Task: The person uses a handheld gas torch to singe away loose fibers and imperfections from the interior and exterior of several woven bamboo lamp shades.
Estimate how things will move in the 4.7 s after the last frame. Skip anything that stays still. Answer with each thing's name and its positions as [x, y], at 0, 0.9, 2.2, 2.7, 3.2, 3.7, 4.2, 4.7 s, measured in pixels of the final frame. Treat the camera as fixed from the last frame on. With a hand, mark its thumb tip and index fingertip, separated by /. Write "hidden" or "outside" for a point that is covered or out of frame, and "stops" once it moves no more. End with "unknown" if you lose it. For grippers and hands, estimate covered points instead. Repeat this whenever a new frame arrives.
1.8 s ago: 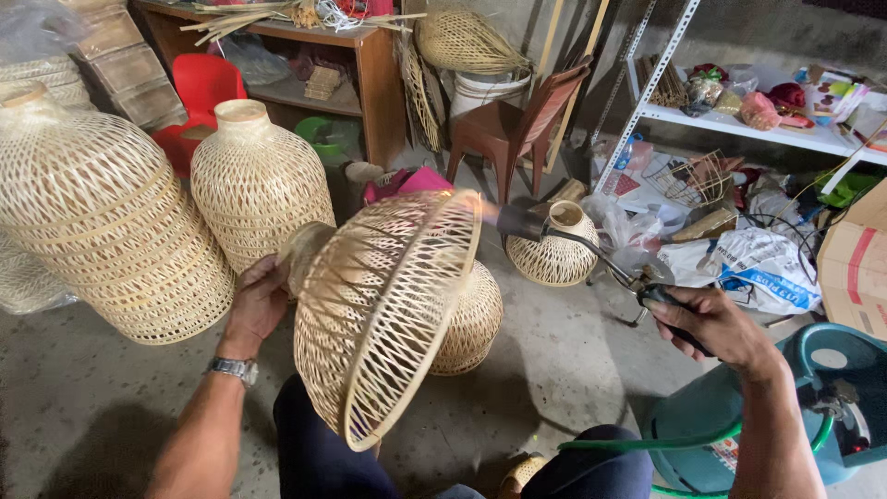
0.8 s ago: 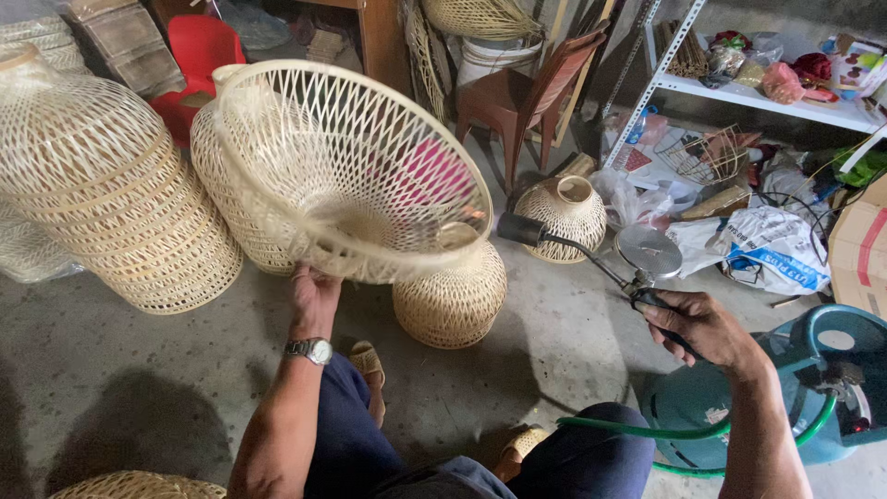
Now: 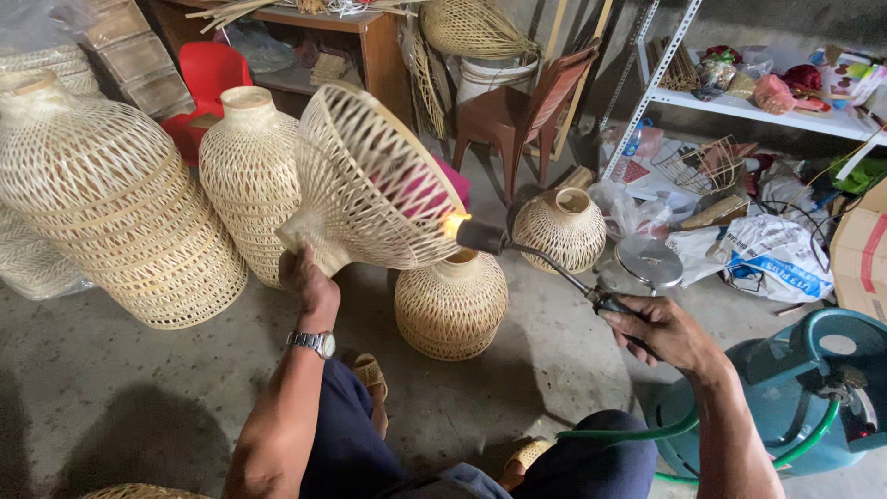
handheld gas torch with green hose: [561, 270] [599, 240] [587, 220] [607, 223] [597, 228] [474, 258] [549, 262] [528, 292]
wide woven bamboo lamp shade: [367, 187] [388, 257] [430, 292] [487, 339] [485, 319] [455, 261] [427, 236] [397, 186]
left hand: [305, 242]/[305, 243] [291, 202]/[297, 198] [369, 298]/[399, 297] [349, 325]/[392, 321] [374, 317]/[380, 311] [349, 261]/[335, 232] [333, 253]/[313, 224] [305, 225]/[284, 194]
right hand: [606, 314]/[612, 335] [660, 285]/[670, 313] [575, 280]/[588, 279] [590, 293]/[607, 301] [597, 280]/[617, 279] [505, 309]/[515, 290] [558, 320]/[575, 321] [549, 350]/[563, 343]

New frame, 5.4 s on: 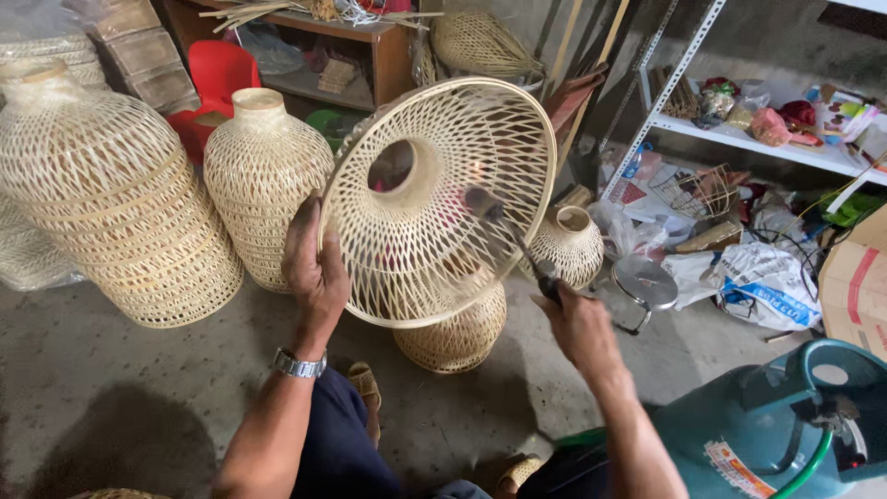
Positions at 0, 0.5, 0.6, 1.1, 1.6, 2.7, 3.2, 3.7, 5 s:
handheld gas torch with green hose: [524, 252] [536, 279] [518, 288] [540, 254] [551, 216] [554, 252] [497, 261] [542, 289] [577, 265]
wide woven bamboo lamp shade: [434, 201] [445, 174] [455, 178] [497, 189] [515, 198] [515, 197] [517, 180] [487, 139] [457, 145]
left hand: [331, 229]/[314, 196] [321, 191]/[313, 164] [323, 191]/[315, 163] [350, 198]/[342, 170] [379, 205]/[368, 175] [375, 207]/[364, 179] [379, 204]/[364, 175] [339, 175]/[323, 143] [329, 191]/[312, 161]
right hand: [540, 295]/[549, 286] [561, 337]/[571, 319] [553, 332]/[562, 314] [567, 313]/[583, 303] [571, 290]/[586, 270] [566, 318]/[583, 303] [533, 330]/[545, 300] [571, 360]/[591, 334] [590, 345]/[609, 332]

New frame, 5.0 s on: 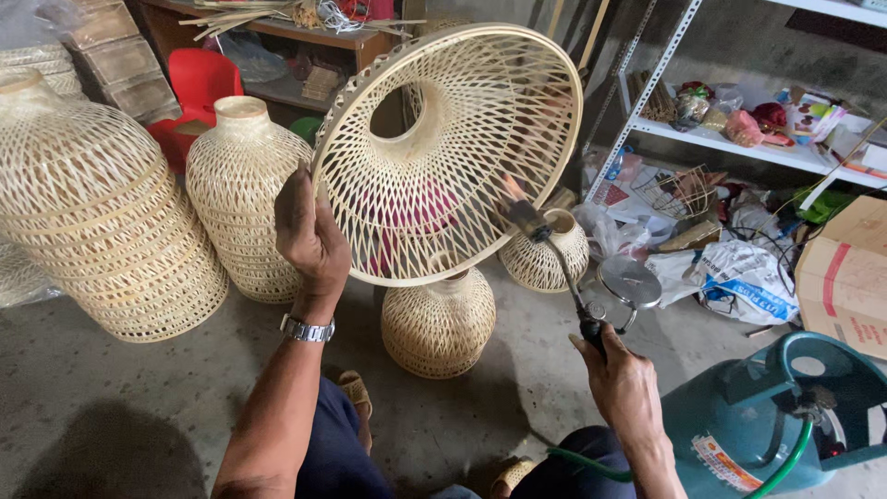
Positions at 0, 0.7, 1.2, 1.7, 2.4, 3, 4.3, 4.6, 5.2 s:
handheld gas torch with green hose: [563, 269] [577, 221] [505, 236] [524, 248] [497, 224] [479, 294] [487, 250] [546, 282] [518, 236]
wide woven bamboo lamp shade: [443, 152] [460, 214] [492, 239] [489, 231] [483, 219] [458, 172] [464, 244] [443, 233] [424, 244]
left hand: [318, 198]/[301, 168] [351, 216]/[336, 186] [376, 231]/[366, 202] [373, 235]/[361, 206] [360, 239]/[345, 210] [329, 207]/[311, 178] [362, 248]/[348, 218] [341, 247]/[325, 218] [326, 258]/[279, 232]
right hand: [577, 347]/[595, 334] [580, 294]/[600, 278] [541, 303]/[553, 285] [543, 312]/[556, 298] [526, 304]/[527, 295] [515, 356]/[521, 330] [518, 313]/[530, 289] [561, 336]/[576, 324] [525, 312]/[520, 315]

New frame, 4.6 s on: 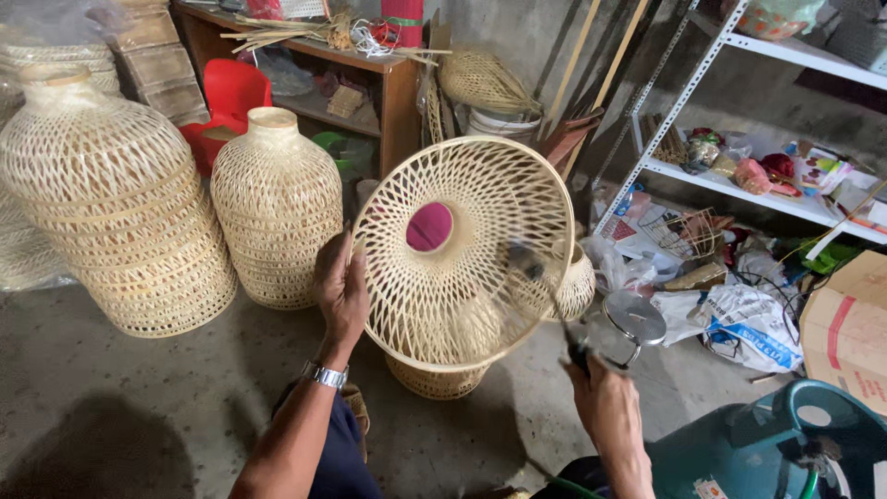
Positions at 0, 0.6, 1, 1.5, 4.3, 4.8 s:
handheld gas torch with green hose: [557, 308] [534, 261] [459, 264] [466, 284] hidden [505, 320]
wide woven bamboo lamp shade: [462, 252] [443, 262] [454, 322] [457, 391] outside outside
left hand: [363, 258]/[350, 229] [349, 268]/[307, 239] [407, 334]/[397, 307] [412, 383]/[407, 355] outside outside
right hand: [569, 362]/[585, 352] [536, 335]/[530, 338] [475, 336]/[466, 332] [480, 356]/[470, 357] unknown

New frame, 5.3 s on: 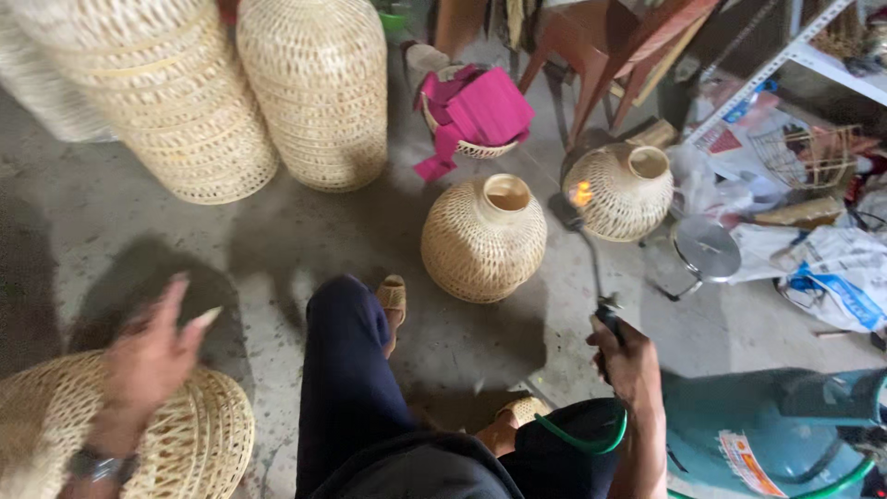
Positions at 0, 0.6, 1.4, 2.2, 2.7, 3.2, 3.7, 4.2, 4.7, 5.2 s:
handheld gas torch with green hose: [595, 270] [570, 230] [530, 188] [580, 211] [568, 172] [507, 167] [524, 224] [526, 220] [566, 207] [572, 206]
left hand: [198, 332]/[180, 295] [452, 224]/[447, 205] [450, 208]/[447, 196] [447, 206]/[443, 195] stops
right hand: [597, 321]/[593, 339] [580, 258]/[587, 278] [544, 207]/[558, 222] [597, 224]/[615, 242] [580, 180]/[596, 193] [518, 174]/[538, 181] [539, 242]/[566, 255] [544, 248]/[556, 260] [579, 229]/[589, 246] [579, 239]/[585, 254]

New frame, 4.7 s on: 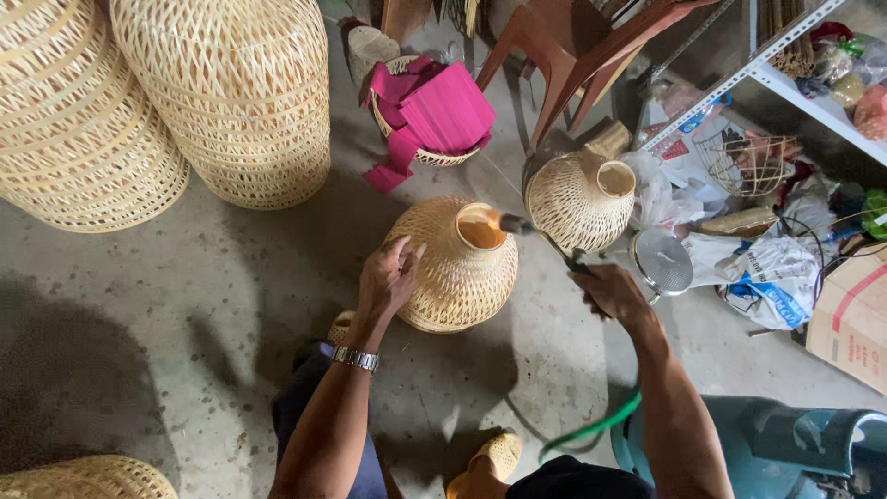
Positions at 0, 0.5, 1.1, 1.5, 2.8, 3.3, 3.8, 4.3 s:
handheld gas torch with green hose: [554, 247] [564, 250] [605, 269] [619, 275] [527, 295] [552, 335] [542, 341] [569, 338]
small woven bamboo lamp shade: [452, 262] [452, 262] [455, 266] [446, 278] [454, 109] [429, 130] [437, 141] [432, 145]
left hand: [421, 252]/[408, 237] [423, 252]/[410, 237] [474, 268]/[475, 238] [464, 282]/[461, 276] [375, 185]/[378, 140] [325, 160]/[333, 149] [327, 165]/[346, 149] [341, 169]/[345, 158]
right hand: [570, 274]/[579, 292] [573, 290]/[578, 304] [594, 317]/[589, 329] [609, 319]/[605, 329] [540, 379]/[554, 353] [552, 405]/[553, 388] [553, 422]/[554, 396] [564, 407]/[558, 416]

